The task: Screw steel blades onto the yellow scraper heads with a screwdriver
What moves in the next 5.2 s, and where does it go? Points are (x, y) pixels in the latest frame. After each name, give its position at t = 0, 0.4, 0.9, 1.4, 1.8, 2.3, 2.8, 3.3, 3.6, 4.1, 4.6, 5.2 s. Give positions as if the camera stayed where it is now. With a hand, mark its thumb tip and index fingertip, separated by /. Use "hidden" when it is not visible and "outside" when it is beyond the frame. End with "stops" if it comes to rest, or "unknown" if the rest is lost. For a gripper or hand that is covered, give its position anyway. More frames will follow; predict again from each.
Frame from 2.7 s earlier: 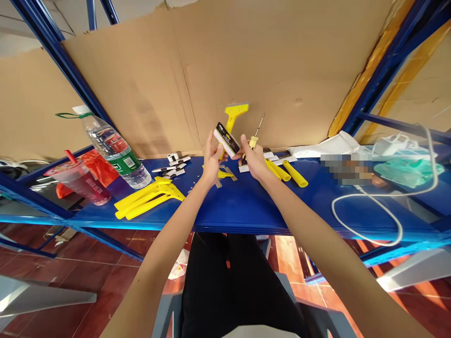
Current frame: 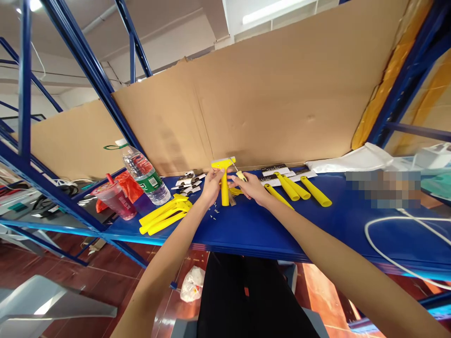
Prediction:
screwdriver with yellow and black handle: (240, 175) (235, 174) (235, 178) (240, 178) (238, 181) (229, 180) (220, 180) (217, 177) (218, 178) (217, 178) (215, 179) (213, 180)
yellow scraper: (224, 180) (204, 183) (205, 186) (204, 193) (204, 196) (199, 208) stops
left hand: (226, 168)/(221, 171) (208, 171)/(203, 172) (212, 174)/(207, 176) (217, 179)/(213, 182) (216, 180)/(214, 183) (207, 184)/(209, 195) (206, 187)/(206, 203) stops
right hand: (229, 177)/(237, 181) (231, 176)/(230, 176) (230, 179)/(230, 179) (234, 178)/(236, 180) (234, 175)/(241, 185) (224, 178)/(231, 171) (213, 176)/(219, 176) (210, 172)/(218, 173) (210, 173)/(218, 173) (209, 172)/(218, 172) (209, 175)/(215, 174) (208, 174)/(212, 175)

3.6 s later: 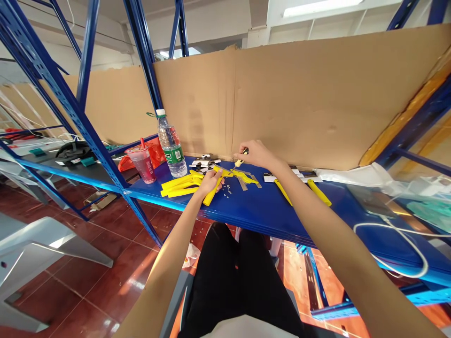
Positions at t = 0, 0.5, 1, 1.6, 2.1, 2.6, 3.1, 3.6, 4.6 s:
right hand: (234, 155)/(241, 157) (233, 155)/(240, 157) (233, 158)/(238, 158) (232, 157)/(235, 158) (234, 159)/(239, 161) (233, 156)/(234, 154) (230, 155)/(232, 148) (229, 153)/(230, 146) (232, 156)/(234, 151)

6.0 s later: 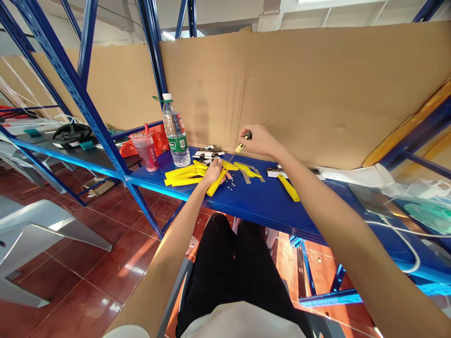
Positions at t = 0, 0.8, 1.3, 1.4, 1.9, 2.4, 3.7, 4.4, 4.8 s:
screwdriver with yellow and black handle: (240, 147) (234, 149) (233, 149) (233, 148) (231, 148) (231, 150) (228, 150) stops
right hand: (241, 141)/(240, 141) (235, 142)/(234, 143) (234, 140)/(232, 142) (233, 140)/(232, 141) (232, 140)/(229, 141) (229, 149)/(233, 147) (223, 148)/(223, 143) stops

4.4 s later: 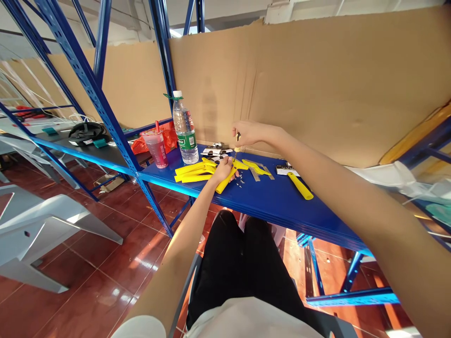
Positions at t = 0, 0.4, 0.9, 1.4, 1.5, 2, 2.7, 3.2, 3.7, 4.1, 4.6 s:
screwdriver with yellow and black handle: (237, 146) (238, 146) (238, 147) (240, 146) (239, 147) (240, 146) (243, 145) (268, 154) (286, 147) (281, 150) (277, 152)
yellow scraper: (228, 177) (228, 177) (228, 177) (227, 178) (228, 178) (228, 178) (228, 177) (229, 172) (248, 162) (245, 162) (226, 160)
left hand: (234, 156)/(234, 161) (234, 156)/(234, 161) (236, 155)/(234, 162) (235, 156)/(234, 162) (235, 157)/(234, 162) (234, 157)/(234, 162) (235, 155)/(234, 163) (238, 150)/(239, 162) (257, 149)/(261, 153) (253, 148)/(257, 151) (241, 159)/(237, 161)
right hand: (234, 146)/(234, 138) (233, 144)/(235, 136) (237, 146)/(232, 137) (238, 142)/(235, 137) (236, 144)/(233, 137) (237, 143)/(235, 134) (242, 139)/(244, 140) (271, 147)/(273, 148) (292, 141)/(286, 148) (285, 143)/(282, 152) (281, 145)/(280, 153)

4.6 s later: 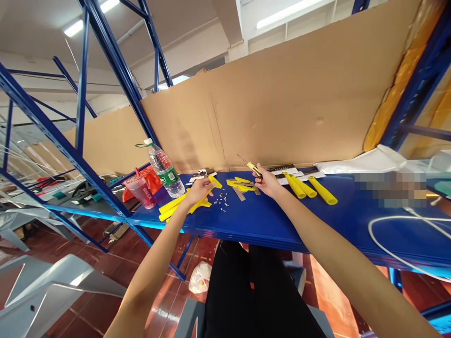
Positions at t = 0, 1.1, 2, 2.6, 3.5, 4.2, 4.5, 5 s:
screwdriver with yellow and black handle: (252, 168) (252, 169) (253, 169) (253, 169) (261, 159) (271, 174) (279, 166) (279, 170)
yellow scraper: (204, 189) (216, 195) (213, 195) (200, 186) (184, 195) stops
yellow scraper: (283, 197) (283, 197) (283, 197) (283, 197) (283, 197) (284, 186) (276, 163) (273, 173)
black and white card sleeve: hidden hidden hidden hidden (267, 182) (260, 178) (264, 159) (263, 167)
left hand: (219, 184)/(216, 187) (228, 198)/(231, 193) (224, 196)/(226, 188) (210, 182)/(209, 181) (190, 185)/(190, 185) (206, 184)/(208, 185) (257, 169)/(252, 166) (266, 170)/(265, 172)
right hand: (255, 161)/(255, 169) (253, 162)/(255, 170) (254, 163)/(255, 170) (254, 165)/(255, 170) (252, 160)/(262, 166) (270, 184)/(278, 182) (267, 170)/(277, 171) (263, 170)/(277, 177)

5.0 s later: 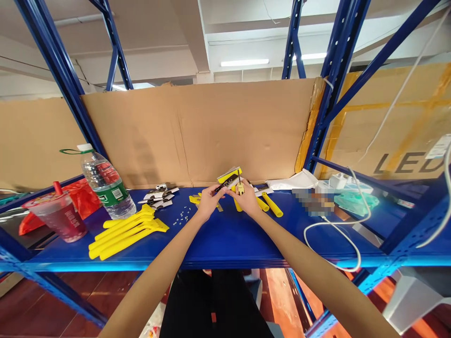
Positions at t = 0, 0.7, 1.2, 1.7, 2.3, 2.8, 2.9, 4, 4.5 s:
screwdriver with yellow and black handle: (240, 187) (251, 182) (238, 190) (233, 195) (220, 197) (165, 169) (173, 171) (218, 186) (213, 193)
yellow scraper: (234, 191) (224, 189) (209, 184) (206, 190) (191, 185) (205, 198) (203, 198) (179, 235) (179, 234)
black and white card sleeve: (225, 184) (224, 191) (220, 189) (217, 196) (210, 206) (148, 183) (153, 194) hidden hidden
left hand: (228, 187)/(227, 188) (221, 183)/(226, 186) (201, 174)/(209, 176) (208, 180)/(213, 182) (194, 179)/(191, 175) (214, 186)/(207, 185) (210, 185)/(207, 186) (194, 217)/(189, 215) (193, 217)/(191, 215)
right hand: (225, 187)/(238, 193) (233, 181)/(243, 190) (224, 191)/(238, 195) (222, 197)/(234, 200) (217, 206)/(226, 203) (159, 183)/(165, 176) (163, 183)/(171, 179) (219, 178)/(226, 175) (210, 187)/(216, 181)

